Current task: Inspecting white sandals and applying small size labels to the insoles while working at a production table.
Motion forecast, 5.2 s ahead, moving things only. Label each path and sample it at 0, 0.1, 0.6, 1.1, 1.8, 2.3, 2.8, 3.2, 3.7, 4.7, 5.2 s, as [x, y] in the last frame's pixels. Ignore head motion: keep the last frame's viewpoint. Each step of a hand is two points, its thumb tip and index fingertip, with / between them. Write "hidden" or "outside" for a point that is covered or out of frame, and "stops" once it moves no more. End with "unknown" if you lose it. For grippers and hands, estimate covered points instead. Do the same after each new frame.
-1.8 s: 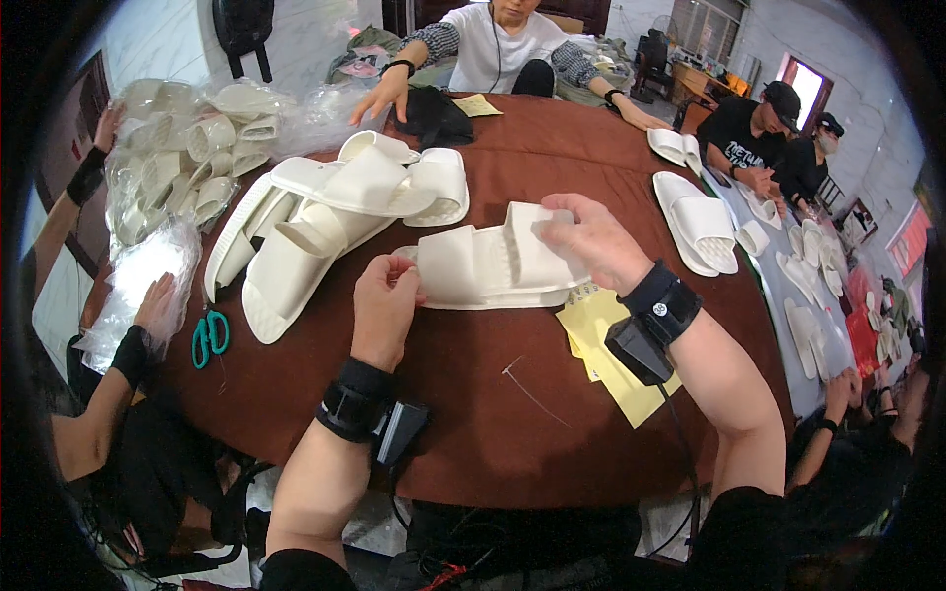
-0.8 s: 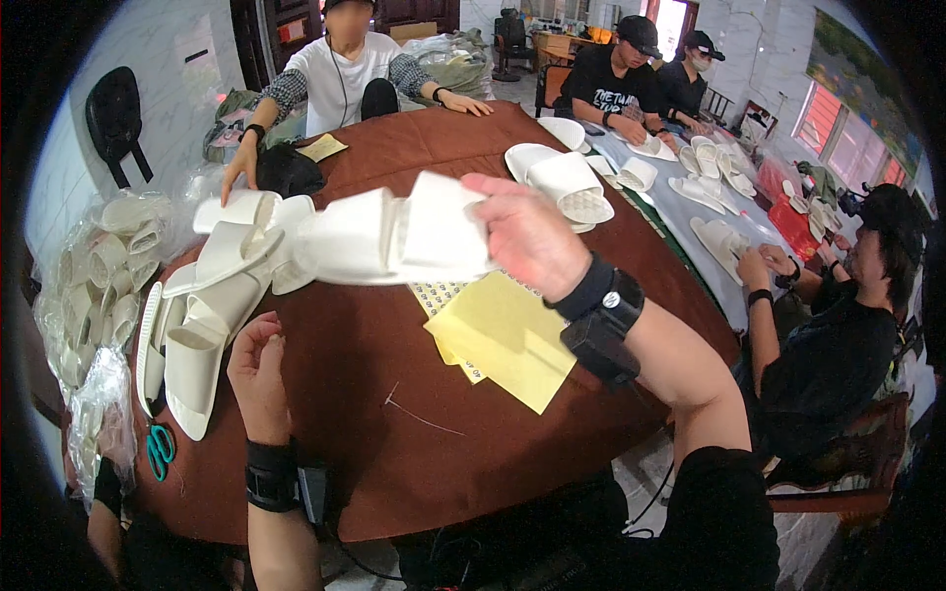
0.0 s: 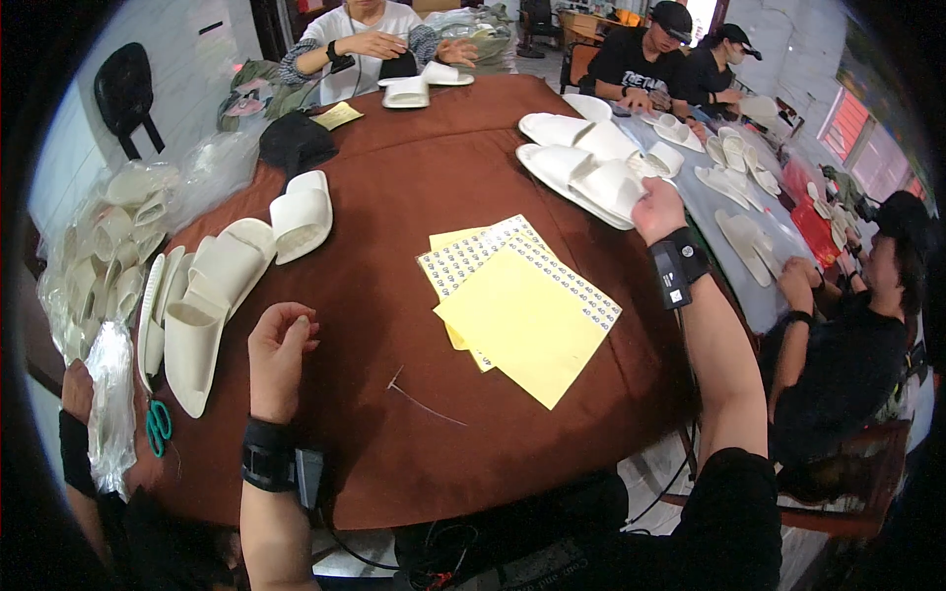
white slide sandal (first pair, lower): [569, 174] [588, 169] [592, 175] [571, 173] stops
white slide sandal (first pair, upper): [609, 188] [629, 183] [631, 187] [611, 186] stops
white slide sandal, size 45: [231, 266] [231, 266] [231, 266] [231, 266] [231, 266] [219, 292] [307, 233] [370, 187] [470, 124] [361, 218] [326, 291]
white slide sandal, size 40: [197, 340] [197, 340] [197, 340] [197, 340] [197, 340] [186, 352] [211, 340] [224, 311] [364, 316] [430, 327] [430, 327]
left hand: [303, 318]/[310, 312] [309, 314]/[316, 308] [310, 308]/[312, 298] [202, 324]/[186, 313] [235, 319]/[245, 316] [224, 312]/[255, 307] [246, 299]/[282, 297] [278, 295]/[305, 307] [366, 379]/[369, 407] [384, 407]/[380, 430] [273, 311]/[269, 300]
right hand: [639, 186]/[636, 180] [661, 182]/[659, 178] [666, 187]/[662, 177] [557, 164]/[546, 152] [261, 263]/[267, 254] [243, 289]/[251, 288] [351, 213]/[354, 215] [457, 168]/[457, 173] [572, 125]/[569, 135] [434, 160]/[433, 165] [349, 191]/[348, 197]

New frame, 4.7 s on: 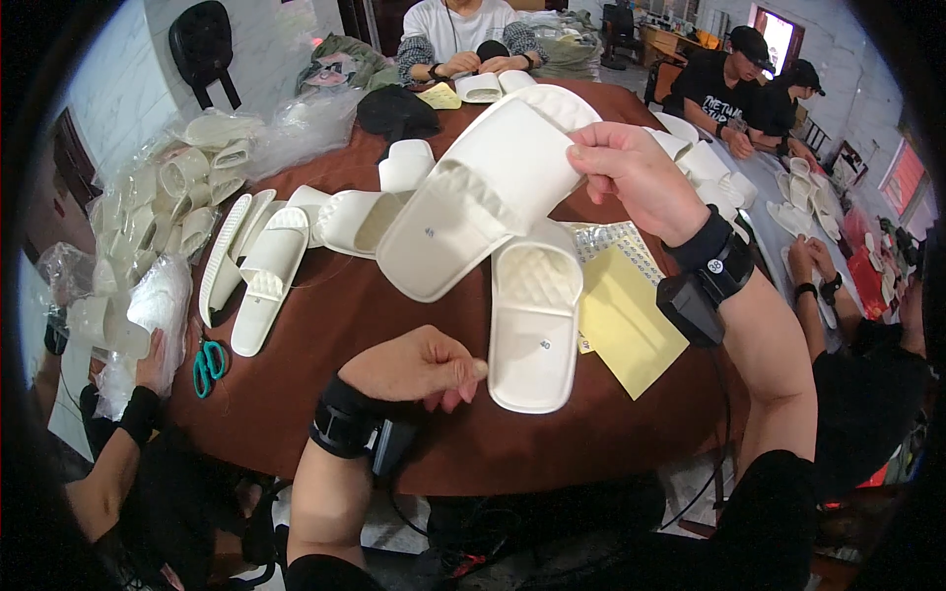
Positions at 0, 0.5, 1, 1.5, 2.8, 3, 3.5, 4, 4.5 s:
white slide sandal, size 45: [485, 192] [435, 256] [442, 298] [439, 272] stops
left hand: [482, 374]/[468, 397] [377, 266]/[371, 257] [402, 304]/[393, 267] [414, 281]/[416, 262] [513, 362]/[523, 345] [513, 364]/[523, 346] [497, 361]/[509, 341] [492, 372]/[505, 350] [492, 369]/[505, 347]
right hand: [567, 152]/[562, 157] [479, 164]/[473, 171] [504, 228]/[482, 209] [566, 312]/[553, 302] [562, 336]/[548, 323] [560, 335]/[549, 324] [552, 328]/[537, 314] [558, 338]/[540, 324] [548, 332]/[537, 323]

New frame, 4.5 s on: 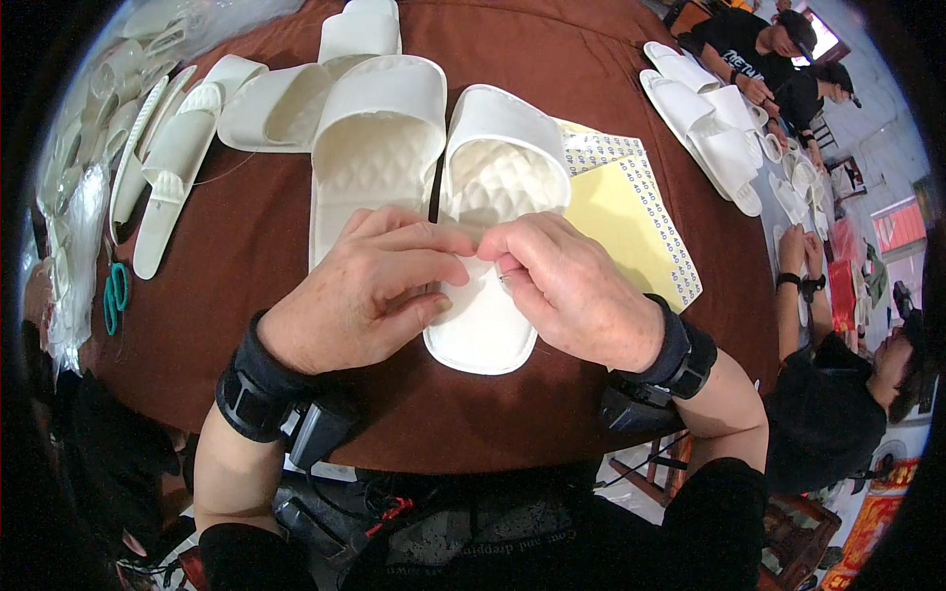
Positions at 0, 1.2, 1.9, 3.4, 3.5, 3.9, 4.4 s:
left hand: [431, 307]/[452, 279] [426, 311]/[449, 285] [423, 313]/[420, 281] [419, 314]/[444, 290] [416, 315]/[440, 293] [433, 292]/[453, 270] [430, 294]/[447, 269]
right hand: [514, 266]/[501, 252] [515, 267]/[499, 248] [475, 283]/[482, 260] [505, 253]/[498, 234] [500, 254]/[492, 236] [506, 237]/[484, 219] [525, 270]/[502, 248]

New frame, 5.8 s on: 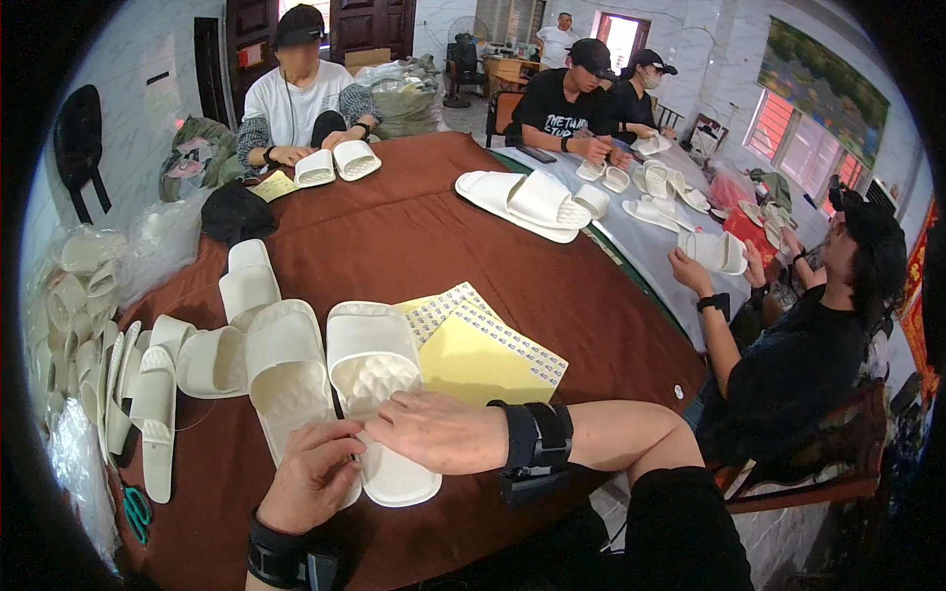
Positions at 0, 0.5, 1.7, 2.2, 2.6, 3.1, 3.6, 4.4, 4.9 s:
left hand: [354, 471]/[358, 451] [354, 465]/[359, 447] [362, 474]/[368, 454] [356, 467]/[361, 450] [357, 471]/[359, 452] [348, 452]/[345, 433] [344, 448]/[338, 439] [323, 442]/[322, 440] [325, 440]/[326, 435]
right hand: [399, 445]/[390, 431] [409, 433]/[392, 426] [413, 435]/[393, 432] [414, 425]/[392, 419] [391, 432]/[372, 426] [349, 428]/[343, 417] [348, 443]/[337, 432] [338, 435]/[328, 423] [372, 420]/[354, 409]

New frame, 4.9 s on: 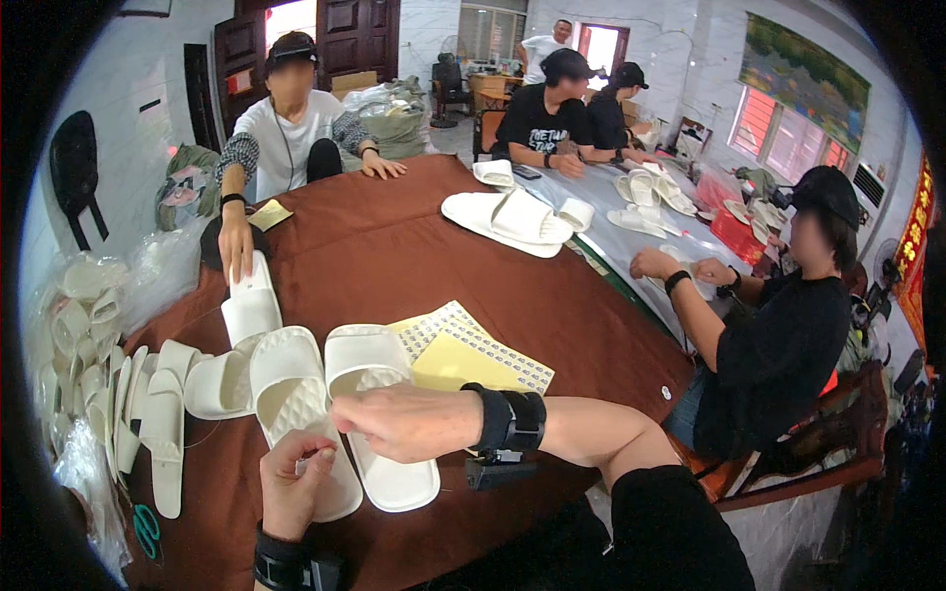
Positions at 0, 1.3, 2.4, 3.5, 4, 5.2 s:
left hand: [328, 452]/[329, 448] [327, 455]/[329, 450] [299, 439]/[303, 447] [300, 433]/[311, 435] [303, 434]/[312, 433] [246, 414]/[247, 408]
right hand: [371, 432]/[353, 422] [384, 426]/[366, 420] [383, 422]/[373, 416] [407, 429]/[396, 430] [406, 426]/[398, 417] [380, 408]/[381, 397]

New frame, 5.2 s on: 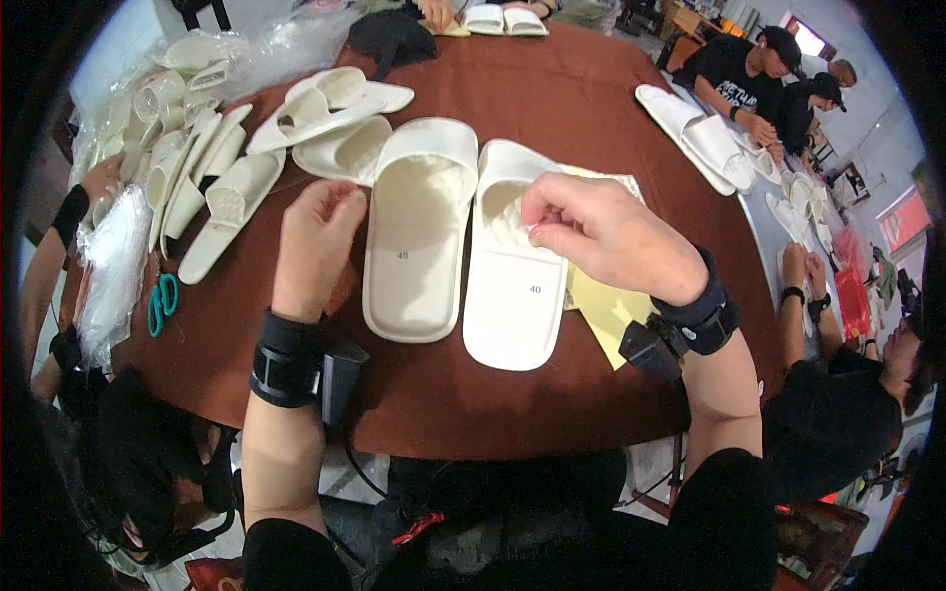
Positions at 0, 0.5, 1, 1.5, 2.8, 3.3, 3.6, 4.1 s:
white slide sandal, size 45: [420, 230] [429, 234] [422, 196] [374, 160] [512, 92] [671, 141] [660, 152] [667, 150]
white slide sandal, size 40: [517, 254] [522, 253] [517, 213] [595, 156] [545, 144] [701, 176] [697, 183] [710, 186]
left hand: [356, 194]/[358, 190] [392, 229]/[404, 215] [380, 227]/[396, 181] [366, 205]/[352, 153] [411, 222]/[405, 195] [399, 215]/[403, 212] [401, 213]/[405, 212] [374, 198]/[375, 197]
right hand: [539, 239]/[543, 228] [517, 180]/[519, 148] [546, 142]/[555, 143] [706, 119]/[685, 138] [622, 141]/[608, 143] [745, 182]/[733, 175] [746, 195]/[750, 184] [645, 168]/[650, 157]

